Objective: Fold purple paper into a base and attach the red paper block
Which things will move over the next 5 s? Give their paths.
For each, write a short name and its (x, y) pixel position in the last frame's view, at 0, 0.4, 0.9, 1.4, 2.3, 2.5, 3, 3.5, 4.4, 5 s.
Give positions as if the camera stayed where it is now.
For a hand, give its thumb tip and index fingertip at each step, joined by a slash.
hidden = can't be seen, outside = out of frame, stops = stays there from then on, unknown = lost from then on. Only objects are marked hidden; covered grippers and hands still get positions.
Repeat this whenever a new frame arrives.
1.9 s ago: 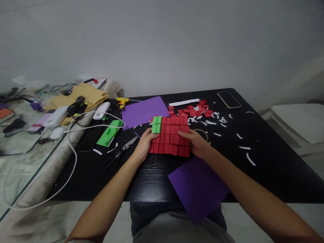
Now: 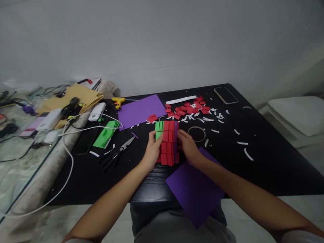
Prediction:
folded purple card with red and green paper blocks: (168, 142) (164, 140) (167, 136) (165, 136) (168, 134) (167, 137) (168, 139) (163, 150) (166, 140) (168, 141)
left hand: (165, 133)/(161, 133) (162, 131)/(162, 132) (163, 133)/(158, 132) (162, 134)/(160, 134) (153, 127)/(149, 129) (157, 128)/(153, 127) (159, 131)/(155, 129) (161, 145)/(163, 129) (158, 141)/(158, 132) (157, 139)/(156, 135)
right hand: (174, 130)/(172, 135) (165, 143)/(167, 135) (167, 140)/(170, 132) (175, 130)/(176, 131) (177, 126)/(174, 125) (174, 130)/(175, 125) (172, 134)/(178, 128) (176, 129)/(170, 135) (171, 135)/(170, 130) (172, 133)/(170, 131)

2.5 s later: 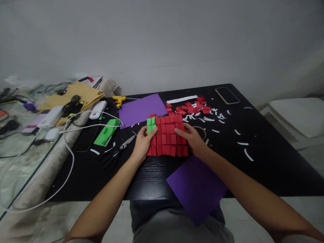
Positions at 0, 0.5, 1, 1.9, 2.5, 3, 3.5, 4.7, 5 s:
folded purple card with red and green paper blocks: (167, 136) (168, 138) (164, 148) (167, 139) (168, 140) (167, 139) (167, 141) (166, 145) (165, 143)
left hand: (158, 127)/(154, 126) (160, 130)/(155, 128) (161, 144)/(164, 128) (158, 139)/(158, 131) (158, 138)/(157, 134) (157, 138)/(156, 134) (159, 140)/(157, 130) (160, 145)/(159, 139) (158, 144)/(158, 138)
right hand: (174, 129)/(176, 125) (172, 133)/(178, 127) (177, 129)/(170, 134) (172, 134)/(171, 129) (173, 132)/(171, 131) (171, 134)/(169, 130) (170, 138)/(171, 130) (171, 143)/(171, 136) (174, 141)/(171, 135)

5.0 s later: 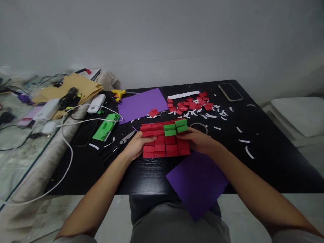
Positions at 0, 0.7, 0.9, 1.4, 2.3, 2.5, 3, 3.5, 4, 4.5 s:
folded purple card with red and green paper blocks: (166, 139) (166, 140) (165, 137) (166, 132) (169, 132) (172, 134) (175, 132) (173, 131) (175, 133) (175, 136)
left hand: (158, 139)/(159, 134) (155, 142)/(160, 137) (156, 140)/(161, 133) (158, 141)/(159, 128) (158, 137)/(162, 126) (163, 142)/(168, 127) (166, 147)/(175, 130) (162, 145)/(173, 129) (165, 139)/(169, 128) (176, 148)/(175, 141)
right hand: (176, 137)/(172, 131) (185, 122)/(175, 129) (183, 121)/(174, 124) (174, 131)/(178, 120) (171, 132)/(178, 123) (173, 130)/(181, 123) (174, 129)/(179, 122) (179, 128)/(178, 120) (179, 126)/(182, 122) (181, 128)/(183, 122)

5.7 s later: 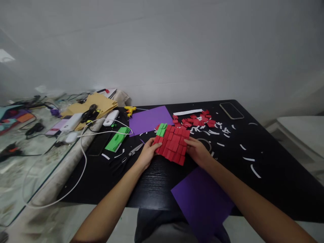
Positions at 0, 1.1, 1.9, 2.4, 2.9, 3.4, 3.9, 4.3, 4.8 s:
folded purple card with red and green paper blocks: (172, 144) (172, 145) (175, 148) (175, 150) (175, 152) (173, 153) (174, 152) (173, 153) (176, 151)
yellow hot glue gun: (130, 109) (130, 109) (130, 109) (129, 109) (139, 114) (152, 119) (145, 122) (143, 131) (149, 133)
left hand: (163, 142)/(161, 140) (167, 144)/(163, 142) (165, 144)/(163, 145) (140, 115)/(139, 114) unknown

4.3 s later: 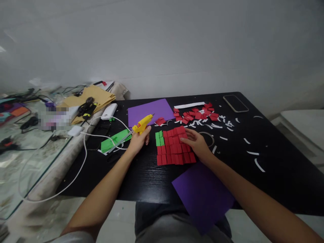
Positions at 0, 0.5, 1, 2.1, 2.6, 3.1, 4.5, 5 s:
folded purple card with red and green paper blocks: (174, 146) (177, 145) (174, 147) (174, 141) (173, 140) (173, 139) (170, 154) (170, 155)
yellow hot glue gun: (142, 124) (150, 127) (143, 126) (148, 129) (148, 129) (149, 129) (145, 134) (147, 136)
left hand: (152, 127)/(149, 131) (159, 132)/(155, 133) (156, 130)/(149, 130) (164, 139)/(156, 131) (162, 137)/(153, 133) (163, 136)/(159, 130) (142, 140)/(143, 137) (141, 140)/(146, 134)
right hand: (181, 138)/(183, 129) (184, 137)/(188, 127) (183, 139)/(182, 132) (179, 140)/(181, 131) (179, 139)/(180, 131) (177, 144)/(181, 132) (184, 151)/(177, 139) (193, 158)/(178, 148)

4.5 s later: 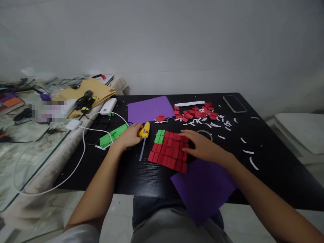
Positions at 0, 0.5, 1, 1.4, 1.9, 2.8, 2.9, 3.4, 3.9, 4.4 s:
folded purple card with red and green paper blocks: (170, 151) (170, 152) (172, 149) (174, 145) (174, 149) (171, 150) stops
left hand: (142, 137)/(143, 133) (141, 137)/(146, 131) (174, 163)/(177, 156) (183, 171)/(187, 154) (178, 179)/(175, 167) (167, 179)/(172, 172) (167, 179)/(172, 169) (167, 176)/(171, 173) (168, 177)/(172, 169) (167, 179)/(168, 173)
right hand: (184, 148)/(177, 136) (191, 155)/(177, 145) (188, 147)/(179, 140) (192, 135)/(187, 125) (195, 133)/(190, 124) (191, 139)/(182, 139) (191, 139)/(182, 140) (188, 146)/(182, 145) (189, 152)/(178, 149) (190, 152)/(187, 157)

